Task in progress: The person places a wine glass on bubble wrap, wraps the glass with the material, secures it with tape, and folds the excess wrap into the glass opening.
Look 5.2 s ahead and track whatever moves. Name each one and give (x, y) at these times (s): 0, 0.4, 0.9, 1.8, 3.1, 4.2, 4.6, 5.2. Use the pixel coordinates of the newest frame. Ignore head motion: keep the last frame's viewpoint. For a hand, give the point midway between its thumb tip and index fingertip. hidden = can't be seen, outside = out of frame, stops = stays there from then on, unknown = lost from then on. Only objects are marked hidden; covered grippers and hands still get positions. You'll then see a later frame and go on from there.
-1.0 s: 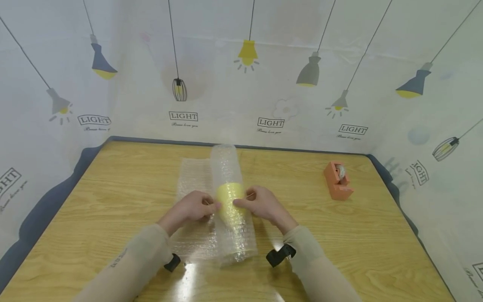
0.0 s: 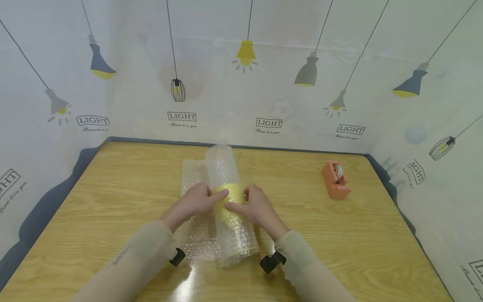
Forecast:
yellow wine glass: (230, 204) (228, 204) (227, 204) (224, 203) (218, 205) (216, 205) (212, 206) (205, 207)
bubble wrap sheet: (223, 207) (222, 208) (222, 207) (220, 207) (215, 207) (213, 208) (209, 209) (205, 209)
left hand: (220, 196) (225, 195) (225, 196) (221, 194) (208, 193) (218, 195) (211, 196) (202, 195)
right hand: (236, 198) (232, 204) (234, 198) (236, 197) (224, 200) (220, 201) (223, 201) (219, 203)

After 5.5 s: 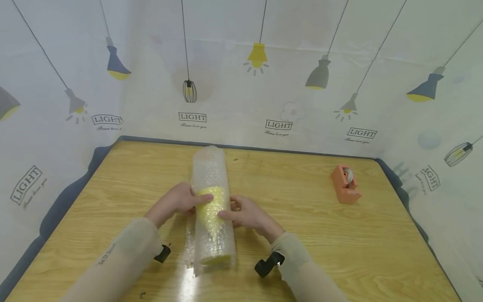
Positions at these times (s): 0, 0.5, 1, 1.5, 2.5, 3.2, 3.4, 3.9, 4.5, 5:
yellow wine glass: (211, 207) (218, 208) (227, 210) (229, 211) (224, 212) (223, 212) (224, 211) (235, 211) stops
bubble wrap sheet: (211, 209) (218, 210) (228, 212) (229, 212) (225, 212) (224, 212) (225, 211) (235, 211) stops
left hand: (207, 200) (213, 203) (221, 206) (220, 206) (225, 199) (223, 197) (224, 197) (229, 202) (227, 203) (230, 190)
right hand: (223, 204) (230, 205) (239, 208) (238, 210) (231, 209) (236, 204) (236, 204) (244, 203) (242, 203) (240, 203)

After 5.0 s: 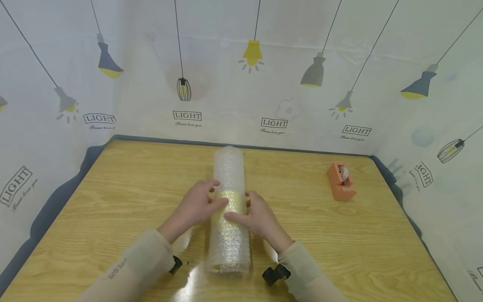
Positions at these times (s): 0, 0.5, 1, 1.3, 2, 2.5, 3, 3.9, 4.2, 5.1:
left hand: (225, 189) (225, 192) (225, 192) (227, 193) (224, 194) (224, 194) (225, 196) (222, 202) (224, 204) (233, 192)
right hand: (236, 202) (238, 198) (241, 200) (245, 198) (246, 198) (248, 197) (252, 194) (247, 198) (246, 200) (239, 200)

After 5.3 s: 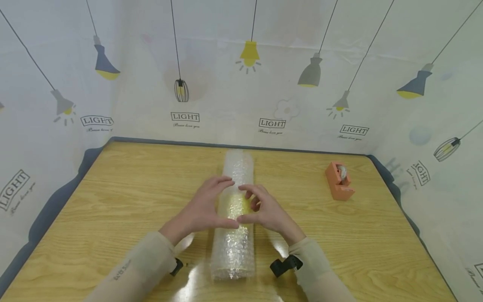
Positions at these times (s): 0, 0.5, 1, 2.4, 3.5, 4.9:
right hand: (238, 201) (238, 202) (251, 200) (339, 186) (337, 187) (344, 187)

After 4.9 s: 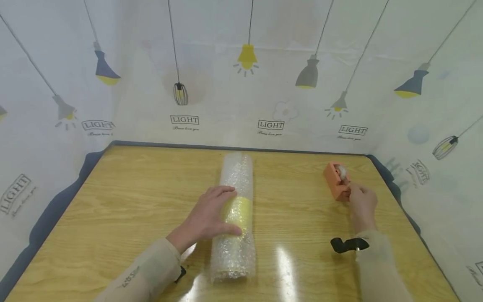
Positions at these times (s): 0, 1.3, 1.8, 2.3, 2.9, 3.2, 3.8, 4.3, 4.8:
piece of clear tape: hidden (349, 194) (350, 193) (351, 196) (340, 197) (326, 196) (294, 196) (270, 200) (249, 205)
right hand: (344, 187) (341, 195) (344, 194) (347, 199) (334, 197) (321, 195) (292, 194) (270, 200) (251, 206)

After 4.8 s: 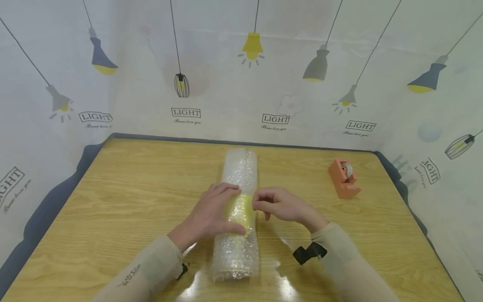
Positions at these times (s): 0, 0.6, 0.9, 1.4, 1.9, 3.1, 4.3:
piece of clear tape: (252, 204) (243, 206) stops
right hand: (255, 205) (246, 207) (246, 207) (244, 206) (244, 207) (254, 208) (252, 209)

